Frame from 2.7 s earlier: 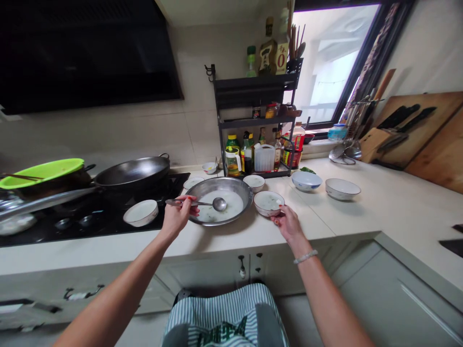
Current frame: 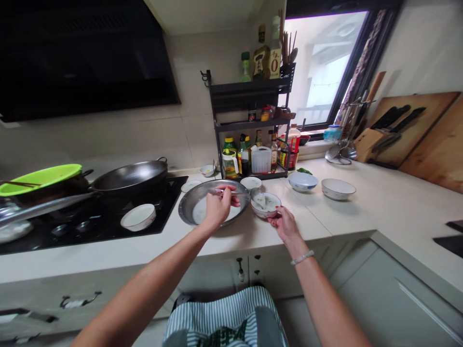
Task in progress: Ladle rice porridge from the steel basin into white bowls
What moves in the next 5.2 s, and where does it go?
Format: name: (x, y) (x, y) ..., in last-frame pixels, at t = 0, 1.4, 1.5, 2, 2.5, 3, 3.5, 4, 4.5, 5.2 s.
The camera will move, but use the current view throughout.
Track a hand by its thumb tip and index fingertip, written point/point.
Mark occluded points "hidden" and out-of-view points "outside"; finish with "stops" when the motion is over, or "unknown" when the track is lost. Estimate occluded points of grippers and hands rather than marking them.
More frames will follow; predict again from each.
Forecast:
steel ladle: (241, 195) (201, 209) (198, 208) (198, 207) (204, 198) (217, 191) (243, 194) (233, 195) (200, 208) (197, 209)
left hand: (233, 187)/(235, 189) (189, 201)/(190, 203) (185, 202)/(186, 203) (182, 201)/(185, 202) (189, 194)/(190, 194) (204, 186)/(206, 185) (238, 190)/(239, 192) (215, 189)/(218, 190) (193, 204)/(194, 205) (183, 203)/(186, 204)

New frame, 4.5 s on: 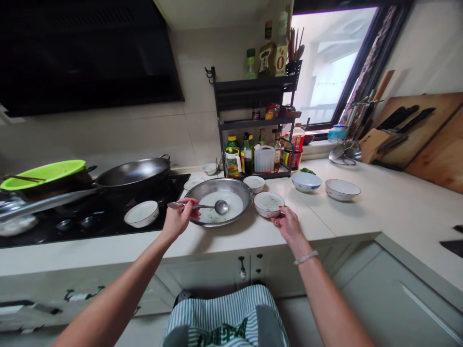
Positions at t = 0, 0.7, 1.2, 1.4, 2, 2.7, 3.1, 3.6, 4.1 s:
steel ladle: (204, 206) (201, 207) (201, 206) (201, 206) (204, 199) (245, 193) (243, 196) (205, 206) (218, 218)
left hand: (197, 202)/(197, 203) (187, 201)/(189, 202) (187, 201)/(189, 201) (187, 200)/(189, 201) (190, 194)/(192, 193) (239, 188)/(243, 190) (239, 199)/(243, 199) (203, 209)/(206, 208) (218, 228)/(221, 227)

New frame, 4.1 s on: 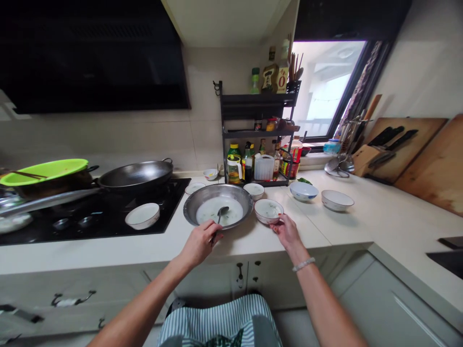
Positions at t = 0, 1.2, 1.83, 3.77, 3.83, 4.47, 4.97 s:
white patterned bowl: (268, 211) (278, 204) (276, 194) (274, 190) stops
blue and white bowl: (303, 191) (303, 191) (303, 191) hidden hidden (315, 241) (179, 295)
left hand: (220, 232)/(223, 232) (194, 241)/(193, 226) (200, 248)/(199, 228) (195, 252)/(194, 226) (195, 252)/(194, 226) (160, 253)/(177, 239) (136, 316)/(174, 272)
right hand: (277, 214)/(278, 215) (284, 209)/(287, 203) (280, 196)/(284, 194) unknown

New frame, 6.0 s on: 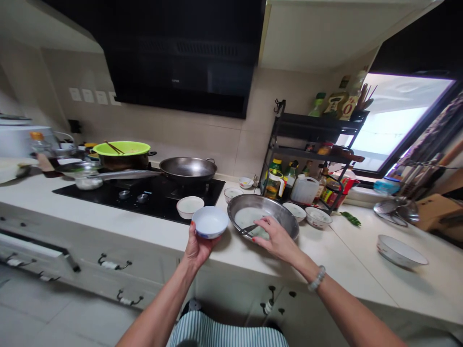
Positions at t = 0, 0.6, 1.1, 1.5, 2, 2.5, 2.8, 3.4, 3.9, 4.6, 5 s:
steel ladle: (252, 227) (277, 221) (285, 219) (283, 225) (285, 228) (285, 227) (286, 225) (279, 213) (246, 217) (277, 216) (275, 220)
right hand: (254, 237)/(251, 225) (280, 223)/(274, 221) (298, 221)/(291, 219) (299, 227)/(290, 227) (302, 224)/(297, 227) (302, 220)/(300, 225) (307, 219)/(304, 223) (301, 206)/(302, 210) (267, 211)/(261, 213) (291, 216)/(287, 216) (294, 214)/(292, 218)

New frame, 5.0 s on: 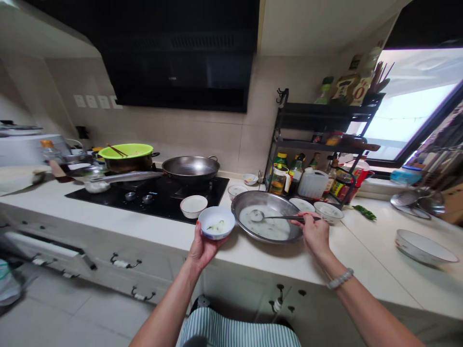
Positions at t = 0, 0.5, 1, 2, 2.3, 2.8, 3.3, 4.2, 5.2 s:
steel ladle: (281, 217) (284, 218) (284, 218) (252, 215) (250, 227) (284, 220) (287, 221) (281, 209) (278, 209)
right hand: (301, 211)/(299, 215) (307, 214)/(305, 215) (307, 213)/(306, 215) (277, 212)/(270, 212) (275, 236)/(265, 230) (299, 216)/(295, 218) (309, 216)/(307, 219) (307, 203)/(305, 206) (303, 208)/(298, 211)

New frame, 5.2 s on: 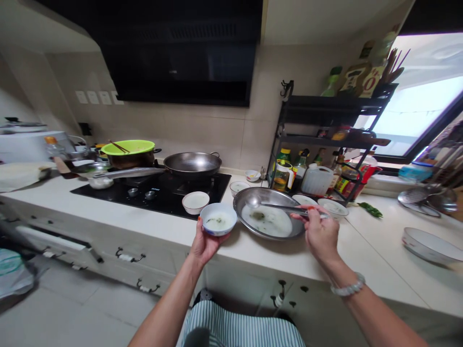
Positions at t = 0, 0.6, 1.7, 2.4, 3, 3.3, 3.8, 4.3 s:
steel ladle: (281, 206) (289, 216) (291, 208) (244, 222) (285, 212) (281, 213) (284, 213) (289, 216)
right hand: (307, 205)/(302, 208) (311, 210)/(307, 213) (316, 203)/(318, 205) (266, 238)/(258, 233) (299, 208)/(297, 211) (298, 207)/(296, 210) (306, 208)/(304, 212) (312, 212)/(309, 213)

